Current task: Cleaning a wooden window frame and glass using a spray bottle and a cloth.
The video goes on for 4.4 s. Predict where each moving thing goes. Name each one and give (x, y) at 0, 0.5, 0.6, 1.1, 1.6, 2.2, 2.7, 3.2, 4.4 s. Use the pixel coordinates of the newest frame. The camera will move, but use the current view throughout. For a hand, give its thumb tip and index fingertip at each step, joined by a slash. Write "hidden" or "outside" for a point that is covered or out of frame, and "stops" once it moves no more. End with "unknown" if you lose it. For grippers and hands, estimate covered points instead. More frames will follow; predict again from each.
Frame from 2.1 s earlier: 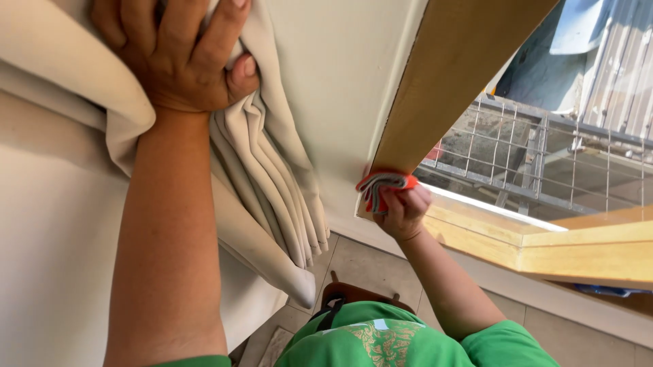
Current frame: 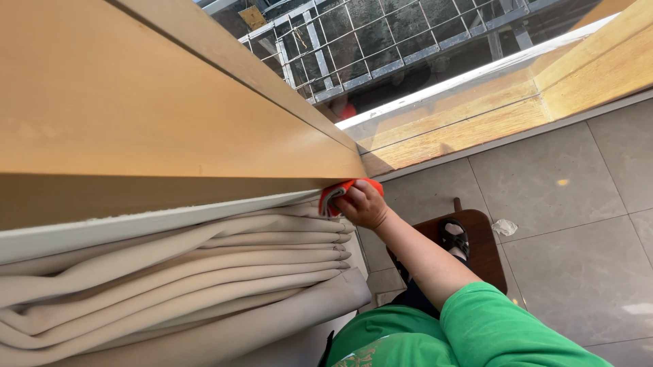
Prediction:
red cleaning cloth: (345, 194) (350, 187) (365, 185) (367, 174) outside outside hidden hidden hidden
beige curtain: hidden hidden hidden (194, 300) (340, 210) outside hidden hidden hidden
right hand: (335, 198)/(335, 195) (339, 191)/(344, 185) (353, 191)/(358, 186) (346, 179)/(341, 175) outside outside outside outside unknown

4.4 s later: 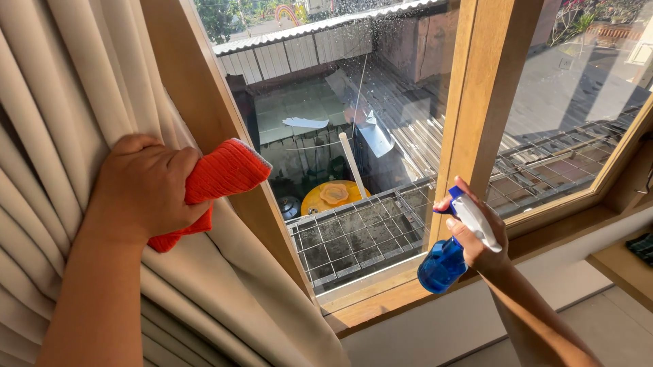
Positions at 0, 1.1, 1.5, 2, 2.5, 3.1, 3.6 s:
red cleaning cloth: (218, 178) (514, 279) (483, 285) (461, 289) (460, 271) (486, 223) (484, 92)
blue spray bottle: (451, 255) (565, 302) (571, 216) (564, 207) (572, 207) stops
beige curtain: (102, 194) (385, 209) (397, 237) (423, 267) (415, 262) (305, 166) (213, 113)
left hand: (209, 190)/(192, 170) (495, 290)/(493, 261) (483, 312)/(478, 295) (455, 269)/(447, 282) (465, 268)/(457, 269) (474, 215)/(466, 192) (357, 149)/(345, 107)
right hand: (454, 221)/(461, 180) (576, 292)/(575, 291) (580, 216)/(587, 214) (576, 196)/(579, 198) (578, 206)/(593, 212) (471, 215)/(451, 202) (493, 108)/(488, 85)

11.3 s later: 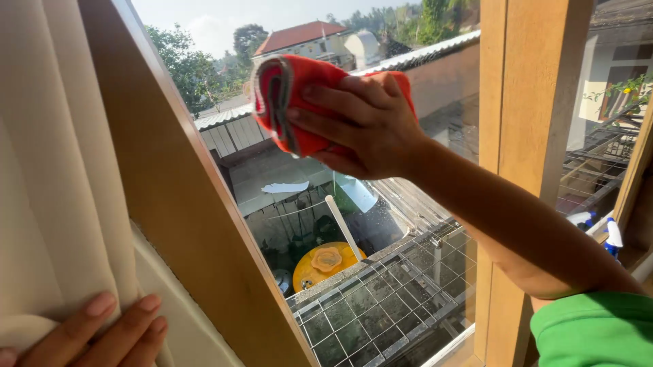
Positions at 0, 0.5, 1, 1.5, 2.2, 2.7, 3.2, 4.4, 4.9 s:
red cleaning cloth: (311, 100) (239, 86) (318, 58) (387, 34) (297, 185) (311, 113) (438, 51) (293, 128) hidden
beige curtain: (56, 194) (30, 201) (49, 195) (68, 192) (57, 211) (76, 210) (66, 230) (90, 235) (69, 222)
left hand: (92, 331)/(128, 326) outside/(142, 311) (34, 322)/(127, 294) (40, 291)/(121, 286) outside/(146, 305) (68, 343)/(94, 318) (130, 334)/(146, 343) (148, 362)/(153, 345) (31, 323)/(111, 300)
right hand: (315, 126)/(307, 83) (256, 129)/(241, 85) unknown

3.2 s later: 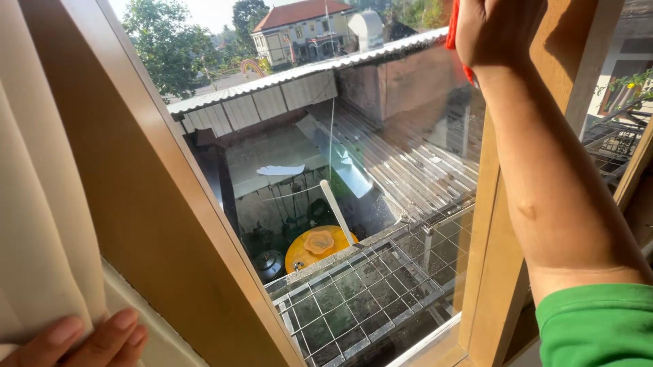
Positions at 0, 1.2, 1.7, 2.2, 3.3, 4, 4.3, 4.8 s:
red cleaning cloth: (456, 36) (292, 115) hidden hidden (436, 79) (293, 189) (512, 73) (456, 87)
beige curtain: (41, 214) (65, 222) (34, 213) (89, 203) (121, 214) (116, 196) (114, 217) (115, 229)
left hand: (113, 324)/(129, 335) (130, 357)/(135, 341) outside/(83, 301) (267, 361)/(280, 286) (259, 323)/(274, 310) (276, 338)/(291, 326) (288, 353)/(283, 325) (273, 357)/(277, 337)
right hand: (453, 27)/outside (303, 157)/(306, 115) unknown

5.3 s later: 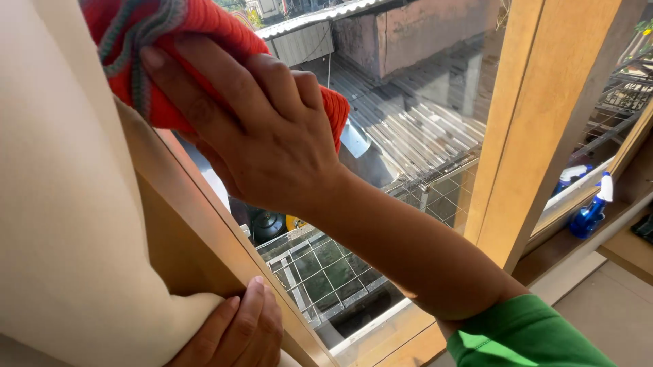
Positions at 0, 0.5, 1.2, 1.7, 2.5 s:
red cleaning cloth: (199, 56) (257, 65) (436, 35) (452, 51) (474, 72)
beige curtain: (66, 224) (62, 225) (81, 226) (82, 251) (98, 287)
left hand: (265, 322)/(264, 297) (271, 327)/(264, 299) (232, 304)/(265, 305) (243, 310)/(259, 308) (271, 331)/(263, 317)
right hand: (202, 117)/(161, 59) (261, 119)/(240, 75) (402, 92)/(413, 54) unknown

